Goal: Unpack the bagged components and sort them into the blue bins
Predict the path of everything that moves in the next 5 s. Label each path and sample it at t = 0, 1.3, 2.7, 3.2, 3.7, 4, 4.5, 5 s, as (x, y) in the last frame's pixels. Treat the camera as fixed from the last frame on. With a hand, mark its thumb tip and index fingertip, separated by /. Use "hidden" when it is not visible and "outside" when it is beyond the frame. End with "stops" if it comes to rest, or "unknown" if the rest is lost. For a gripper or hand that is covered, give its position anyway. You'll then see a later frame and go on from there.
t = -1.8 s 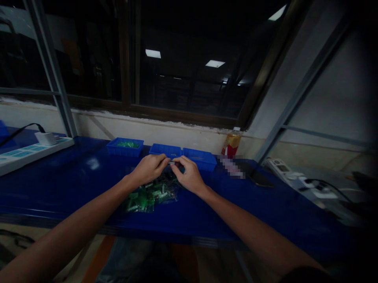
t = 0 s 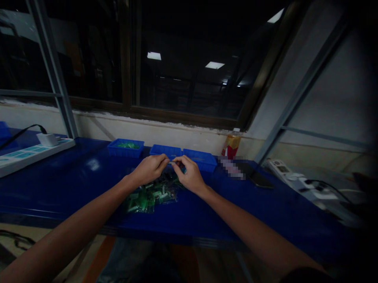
small silver metal strip: (172, 162) (179, 155) (177, 157) (163, 163) (168, 162) stops
left hand: (169, 161)/(168, 164) (151, 167)/(152, 168) (137, 163)/(143, 164) (162, 160)/(165, 155) (162, 163)/(165, 157) (167, 165)/(169, 162) (167, 164)/(170, 163) (166, 161)/(166, 163)
right hand: (174, 164)/(172, 164) (181, 157)/(181, 156) (180, 156)/(181, 156) (166, 169)/(166, 162) (170, 163)/(169, 167) (171, 163)/(170, 170) (171, 163)/(170, 166) (170, 165)/(170, 162)

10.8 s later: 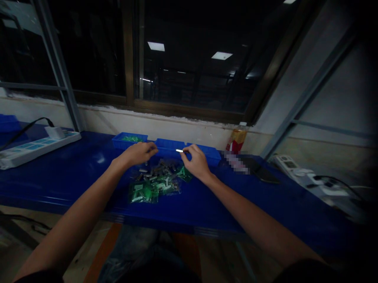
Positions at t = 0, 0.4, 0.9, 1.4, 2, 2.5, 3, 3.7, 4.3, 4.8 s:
small silver metal strip: (180, 151) (185, 150) (184, 150) (183, 150) (183, 150) (182, 151) (167, 158) (171, 160) stops
left hand: (157, 152)/(157, 151) (142, 162)/(146, 161) (147, 166)/(151, 165) (145, 168)/(154, 168) (150, 173)/(155, 171) (149, 166)/(149, 164) (164, 159)/(165, 158) (168, 159)/(169, 159) (169, 160)/(170, 159) (170, 160)/(171, 156)
right hand: (182, 153)/(182, 153) (188, 151)/(189, 150) (186, 150)/(187, 149) (185, 151)/(186, 150) (185, 150)/(185, 149) (186, 150)/(185, 150) (169, 166)/(167, 160) (172, 162)/(172, 161) (173, 162)/(172, 160) (174, 158)/(174, 163)

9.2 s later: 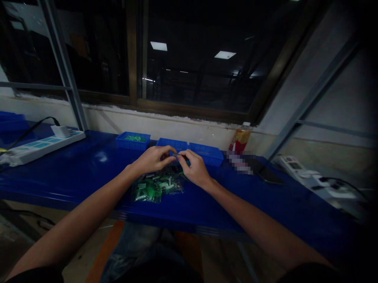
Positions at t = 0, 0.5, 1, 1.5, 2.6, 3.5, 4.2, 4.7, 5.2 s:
small silver metal strip: (177, 156) (176, 156) (176, 155) (177, 156) (176, 155) (176, 156) (176, 155) (175, 154) (187, 147)
right hand: (179, 157)/(177, 158) (177, 159)/(176, 156) (178, 157)/(177, 159) (179, 157)/(177, 158) (179, 156)/(178, 160) (180, 156)/(178, 158) (180, 156)/(178, 159) (177, 159)/(176, 151) (190, 148)/(188, 150)

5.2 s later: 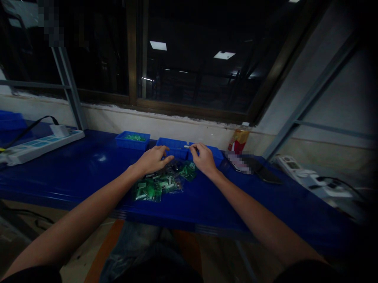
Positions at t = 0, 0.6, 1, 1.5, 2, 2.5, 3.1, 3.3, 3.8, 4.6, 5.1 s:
small clear plastic bag: (169, 164) (168, 163) (167, 160) (168, 160) (171, 153) (176, 150) (175, 157) (174, 155) (175, 159) (173, 156) (178, 149)
left hand: (173, 157)/(170, 151) (168, 163)/(165, 158) (166, 162)/(166, 154) (168, 159)/(165, 157) (169, 154)/(171, 151) (174, 152)/(173, 155) (174, 155)/(172, 156) (172, 153)/(170, 154) (173, 156)/(178, 154) (172, 153)/(172, 154) (173, 154)/(175, 154)
right hand: (190, 147)/(188, 149) (189, 149)/(189, 149) (188, 149)/(188, 149) (188, 149)/(189, 149) (177, 155)/(178, 150) (178, 154)/(179, 156) (183, 157)/(179, 159) (180, 157)/(180, 154) (180, 155)/(183, 149) (178, 158)/(175, 158) (182, 154)/(182, 153)

